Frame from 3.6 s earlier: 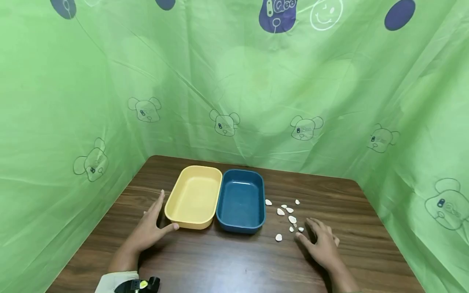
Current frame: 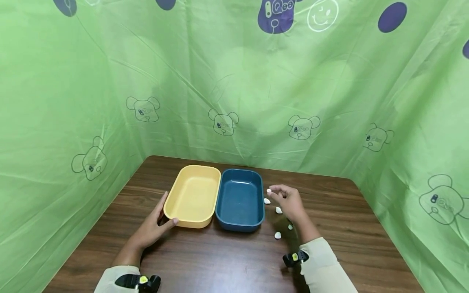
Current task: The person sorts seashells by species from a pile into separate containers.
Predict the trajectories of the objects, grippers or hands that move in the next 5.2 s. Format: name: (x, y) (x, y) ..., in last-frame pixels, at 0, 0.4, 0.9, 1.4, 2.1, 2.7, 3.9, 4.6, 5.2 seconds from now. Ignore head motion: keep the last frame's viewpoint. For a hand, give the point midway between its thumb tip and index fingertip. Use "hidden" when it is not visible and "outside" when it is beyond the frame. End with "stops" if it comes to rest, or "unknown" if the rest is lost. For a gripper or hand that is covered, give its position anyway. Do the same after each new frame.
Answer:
small white seashell: (269, 191) (260, 190) (251, 199) stops
right hand: (267, 193) (259, 191) (259, 189) (269, 192) (287, 199) (294, 211) (292, 230) stops

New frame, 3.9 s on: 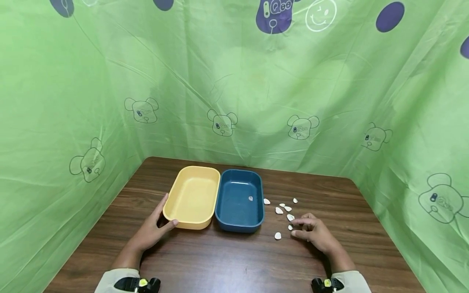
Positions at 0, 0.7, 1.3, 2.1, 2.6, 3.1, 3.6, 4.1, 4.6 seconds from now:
small white seashell: (290, 228) (290, 228) (290, 227) (291, 220) (288, 207) (277, 198) (265, 196) (260, 195) hidden
right hand: (292, 230) (289, 230) (289, 230) (290, 221) (287, 209) (276, 199) (263, 197) stops

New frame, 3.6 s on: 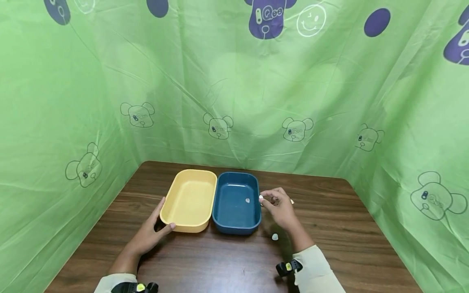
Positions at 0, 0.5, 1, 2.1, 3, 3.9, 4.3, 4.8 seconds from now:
right hand: (259, 199) (254, 197) (256, 198) (275, 193) (282, 200) (293, 200) (293, 203) (291, 204)

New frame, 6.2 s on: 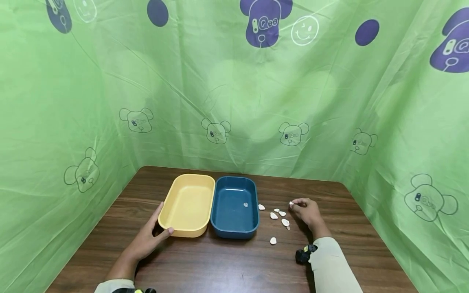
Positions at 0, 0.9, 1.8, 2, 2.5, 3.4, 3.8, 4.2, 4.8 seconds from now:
small white seashell: (291, 203) (283, 191) (261, 193) (256, 193) (252, 194) (249, 223) stops
right hand: (291, 207) (283, 193) (260, 195) (255, 196) (251, 197) (257, 194) (263, 194) (273, 195) (278, 203)

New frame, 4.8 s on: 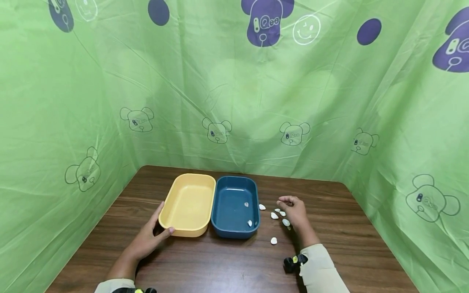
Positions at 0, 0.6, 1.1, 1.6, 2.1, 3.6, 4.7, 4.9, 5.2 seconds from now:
small white seashell: (277, 210) (277, 210) (277, 210) (277, 210) (277, 210) (275, 200) (251, 203) (244, 224) (244, 224)
right hand: (278, 202) (279, 208) (278, 211) (278, 213) (278, 213) (275, 203) (250, 204) stops

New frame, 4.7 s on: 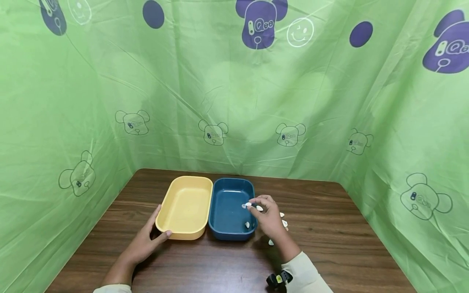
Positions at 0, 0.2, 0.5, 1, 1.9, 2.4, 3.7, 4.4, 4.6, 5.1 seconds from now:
small white seashell: (248, 204) (241, 225) stops
right hand: (247, 206) (246, 206) (248, 205) (261, 204) (282, 216) (286, 219) (286, 231) (288, 231) stops

